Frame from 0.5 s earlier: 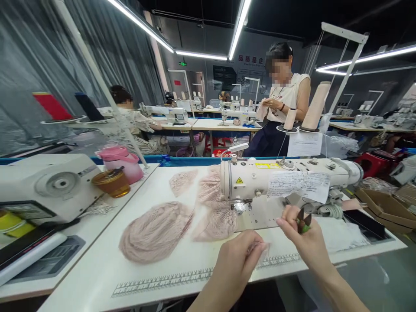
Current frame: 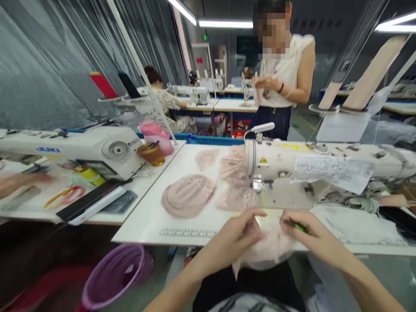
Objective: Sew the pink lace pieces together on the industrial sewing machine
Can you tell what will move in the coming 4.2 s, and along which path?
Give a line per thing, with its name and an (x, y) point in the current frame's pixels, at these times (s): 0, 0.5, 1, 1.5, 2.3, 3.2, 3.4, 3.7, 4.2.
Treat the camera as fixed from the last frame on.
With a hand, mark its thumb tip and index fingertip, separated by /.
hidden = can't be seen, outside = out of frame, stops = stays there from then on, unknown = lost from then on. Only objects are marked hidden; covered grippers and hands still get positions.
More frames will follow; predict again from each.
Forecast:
green and black thread snips: (297, 226) (290, 217) (280, 216) (292, 215) (297, 218) (321, 212) (321, 215) (321, 220) (267, 216)
small pink lace piece: (266, 245) (256, 241) (260, 251) (260, 235) (265, 233) (275, 234) (247, 230) (246, 226) (249, 233)
left hand: (265, 233)/(268, 221) (257, 226)/(252, 234) (261, 235)/(268, 229) (267, 224)/(268, 225) (260, 236)/(257, 244) (259, 232)/(253, 241) (238, 223)/(233, 230) (243, 220)/(239, 229) (247, 222)/(242, 237)
right hand: (279, 223)/(289, 235) (278, 219)/(285, 230) (269, 217)/(270, 224) (276, 218)/(278, 219) (282, 221)/(286, 226) (300, 216)/(306, 219) unknown

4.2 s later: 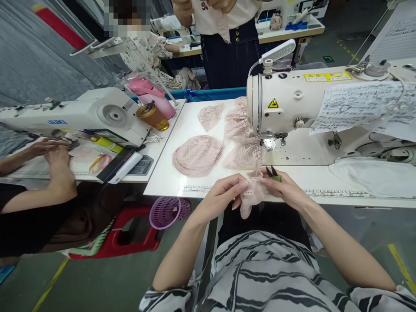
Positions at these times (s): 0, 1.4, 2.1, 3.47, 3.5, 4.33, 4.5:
green and black thread snips: (274, 175) (283, 182) (303, 185) outside outside (312, 196) (311, 195)
small pink lace piece: (252, 192) (257, 198) (263, 193) (276, 202) (277, 202) (285, 203) (280, 205)
left hand: (248, 183)/(244, 196) (256, 188)/(255, 190) (256, 190)/(251, 190) (271, 183)/(274, 185) (271, 183)/(274, 184) (279, 193)/(283, 191) (283, 200)/(283, 200)
right hand: (261, 181)/(257, 177) (264, 192)/(267, 189) (280, 185)/(281, 188) unknown

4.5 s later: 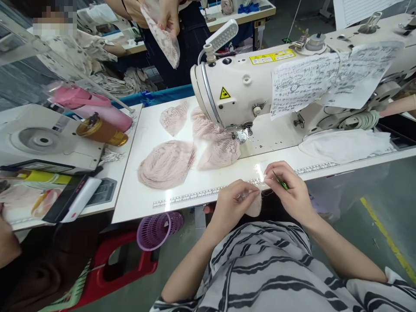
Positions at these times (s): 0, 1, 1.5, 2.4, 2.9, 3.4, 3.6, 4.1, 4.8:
green and black thread snips: (280, 181) (282, 195) outside (393, 197) (283, 182) (291, 195) (298, 191) (279, 204) (275, 213)
small pink lace piece: (255, 198) (255, 191) (246, 190) (274, 204) (256, 197) (254, 194) (254, 194) (242, 192) (242, 193)
left hand: (257, 192)/(258, 192) (254, 195)/(257, 199) (245, 186)/(243, 188) (275, 200)/(277, 195) (258, 200)/(253, 187) (250, 203)/(253, 212) (249, 202)/(251, 213) (249, 207)/(251, 215) (252, 210)/(252, 217)
right hand: (268, 180)/(268, 183) (263, 195)/(264, 208) outside (360, 191)/(354, 183) (263, 195)/(267, 195) (272, 194)/(270, 206) (276, 190)/(271, 193) (265, 200)/(254, 202) (269, 200)/(261, 206)

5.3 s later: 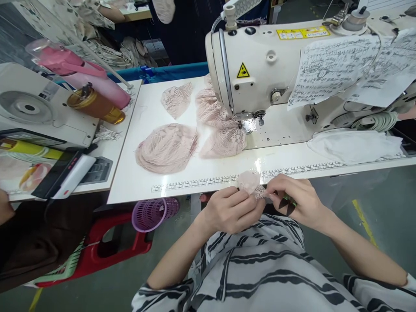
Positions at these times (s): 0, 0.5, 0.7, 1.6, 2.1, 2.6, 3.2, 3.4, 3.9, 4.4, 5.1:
green and black thread snips: (287, 204) (278, 189) (282, 190) (288, 195) (287, 187) (302, 175) (284, 183) (282, 188) (288, 176) (293, 176) (317, 170)
small pink lace piece: (252, 185) (250, 182) (251, 182) (263, 188) (258, 193) (244, 191) (249, 192) (252, 197) (254, 195) (253, 194) (265, 186)
left hand: (259, 203)/(262, 205) (261, 201)/(260, 205) (262, 201)/(261, 205) (263, 200)/(273, 204) (261, 190)/(262, 192) (241, 187)/(247, 186) (245, 187)/(251, 187) (248, 189)/(254, 193) (261, 206)/(261, 185) (252, 201)/(250, 197) (241, 187)/(240, 191)
right hand: (273, 196)/(270, 198) (271, 193)/(263, 189) (267, 195)/(263, 194) (276, 187)/(269, 189) (271, 185)/(268, 187) (281, 175)/(281, 178) (269, 188)/(267, 192) (269, 191)/(269, 196) (274, 176)/(277, 183) (279, 175)/(282, 183) (299, 171)/(298, 177)

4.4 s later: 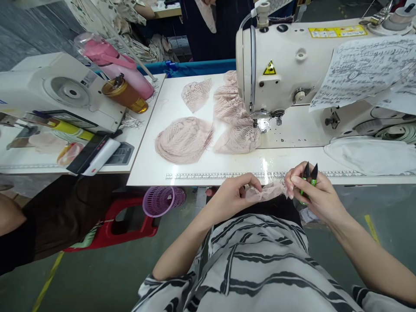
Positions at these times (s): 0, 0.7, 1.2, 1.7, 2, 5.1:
green and black thread snips: (309, 178) (337, 174) (310, 174) (279, 175) (277, 161) hidden
small pink lace piece: (265, 192) (275, 185) (243, 181) (248, 181) (248, 178) (190, 97)
left hand: (263, 198)/(261, 194) (255, 183)/(253, 187) (226, 168)/(223, 176) (243, 162)/(242, 174) (244, 171)/(240, 172) unknown
right hand: (294, 176)/(295, 184) (315, 174)/(313, 179) unknown

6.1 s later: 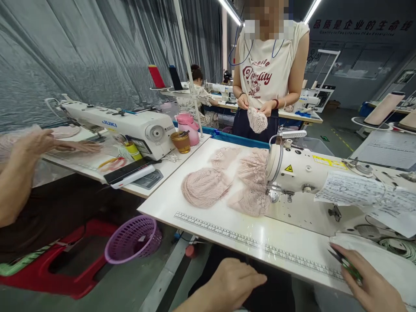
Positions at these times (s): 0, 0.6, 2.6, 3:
green and black thread snips: hidden (366, 265) (307, 205) (307, 205)
left hand: (258, 284)/(268, 281) (261, 222)/(266, 221) (266, 200)/(262, 203) (264, 204)/(268, 199)

